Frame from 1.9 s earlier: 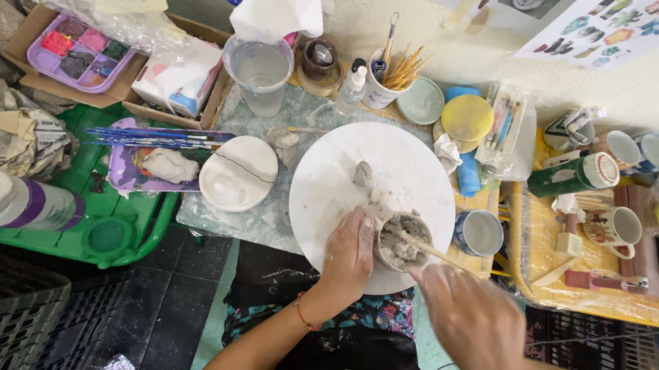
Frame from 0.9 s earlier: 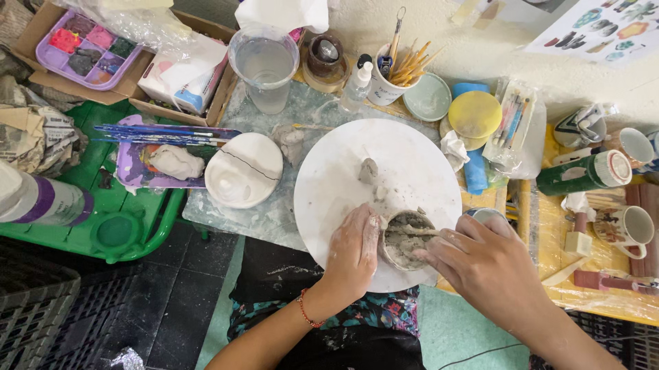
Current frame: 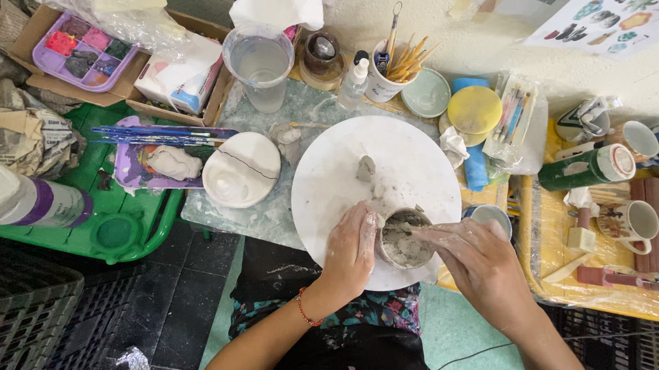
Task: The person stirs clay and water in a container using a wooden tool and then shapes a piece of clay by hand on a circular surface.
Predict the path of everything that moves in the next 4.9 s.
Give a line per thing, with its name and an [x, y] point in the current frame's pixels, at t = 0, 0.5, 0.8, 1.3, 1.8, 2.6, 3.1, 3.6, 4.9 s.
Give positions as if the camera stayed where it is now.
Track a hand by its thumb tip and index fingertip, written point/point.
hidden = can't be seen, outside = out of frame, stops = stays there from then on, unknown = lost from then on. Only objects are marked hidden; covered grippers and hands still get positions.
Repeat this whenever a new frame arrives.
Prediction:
left hand: [371, 219]/[371, 210] [370, 219]/[366, 202] [371, 216]/[369, 202] [371, 217]/[373, 221] [368, 218]/[371, 226] [367, 218]/[370, 224] [368, 217]/[372, 226] [367, 219]/[370, 224] [366, 217]/[369, 215]
right hand: [436, 252]/[422, 230] [435, 252]/[424, 236] [432, 252]/[427, 237] [426, 255]/[427, 245] [423, 254]/[430, 250] [415, 248]/[422, 250] [423, 254]/[423, 245] [418, 255]/[420, 246] [426, 252]/[420, 237]

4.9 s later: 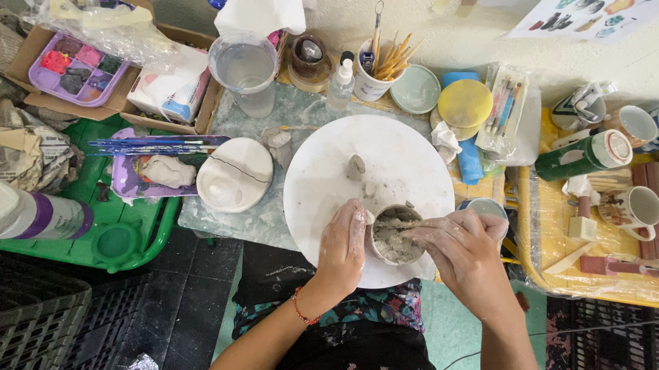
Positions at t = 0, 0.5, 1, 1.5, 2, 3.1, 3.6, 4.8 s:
small pale piece of clay: [370, 217] [370, 217] [372, 216] [371, 216] [372, 216] hidden hidden [356, 206]
left hand: [359, 214]/[363, 212] [361, 214]/[364, 218] [362, 213]/[365, 208] [362, 211]/[368, 219] [363, 212]/[369, 219] [419, 225]/[413, 233] [419, 225]/[410, 234] [350, 201]/[354, 215]
right hand: [421, 247]/[413, 231] [412, 253]/[409, 232] [420, 241]/[424, 227] [415, 243]/[420, 226] [419, 241]/[421, 227] [423, 232]/[425, 230] [427, 228]/[427, 230] [423, 244]/[424, 233]

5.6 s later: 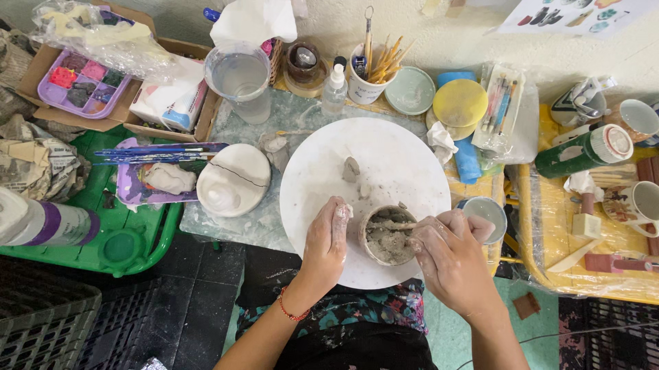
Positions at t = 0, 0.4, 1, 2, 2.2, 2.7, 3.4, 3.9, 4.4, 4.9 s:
right hand: [415, 249]/[415, 239] [412, 245]/[414, 234] [409, 247]/[409, 236] [407, 254]/[407, 243] [410, 252]/[409, 243] [395, 251]/[416, 260] [409, 256]/[404, 243] [389, 251]/[407, 251] [404, 250]/[401, 235] [394, 252]/[402, 244]

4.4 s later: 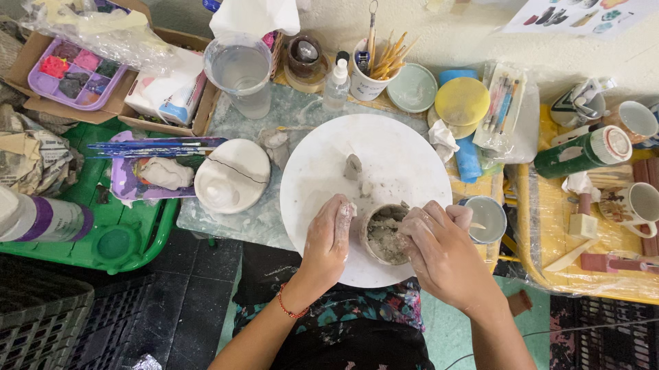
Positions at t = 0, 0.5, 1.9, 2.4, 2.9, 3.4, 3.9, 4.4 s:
small pale piece of clay: [353, 209] [354, 210] hidden hidden hidden hidden hidden [408, 233]
left hand: [348, 206]/[349, 216] [349, 206]/[349, 214] [421, 233]/[410, 233] [418, 227]/[409, 234] [417, 216]/[412, 231] [402, 222]/[394, 225] [409, 241]/[403, 230] [408, 233]/[396, 228]
right hand: [407, 247]/[405, 233] [397, 249]/[404, 242] [435, 229]/[412, 245] [427, 226]/[418, 235] [416, 219]/[423, 220] [405, 230]/[416, 218] [412, 243]/[418, 222] [421, 246]/[419, 232]

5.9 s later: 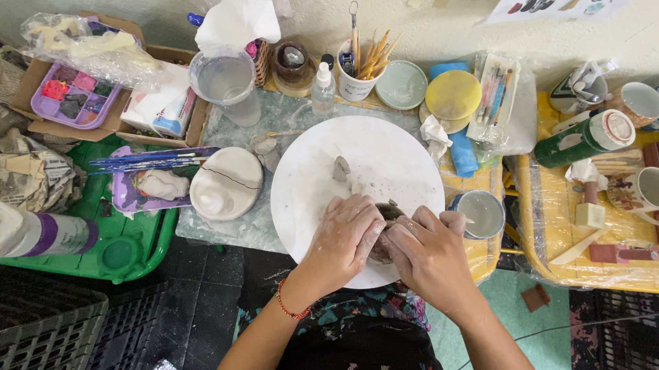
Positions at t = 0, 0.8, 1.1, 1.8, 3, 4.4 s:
left hand: [383, 225]/[376, 229] [387, 238]/[376, 228] [385, 244]/[371, 234] [380, 236]/[370, 238] [374, 234]/[368, 233] [400, 237]/[395, 239]
right hand: [391, 247]/[394, 241] [396, 244]/[403, 237] [399, 252]/[404, 246] [384, 249]/[394, 239] [443, 188]/[433, 183] [410, 243]/[397, 238]

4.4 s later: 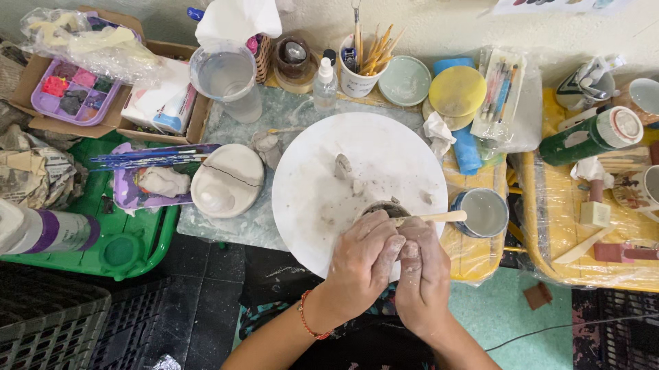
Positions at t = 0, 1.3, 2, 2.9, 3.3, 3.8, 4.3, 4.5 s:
left hand: [400, 237]/[395, 239] [398, 237]/[398, 227] [392, 242]/[403, 227] [407, 252]/[410, 238] [395, 230]/[396, 214] [391, 230]/[390, 214] [385, 229]/[388, 215] [385, 229]/[387, 214]
right hand: [411, 243]/[398, 238] [405, 241]/[398, 226] [416, 241]/[397, 234] [426, 234]/[399, 223] [410, 236]/[406, 236] [401, 246]/[398, 240] [395, 248]/[393, 231] [400, 253]/[394, 233]

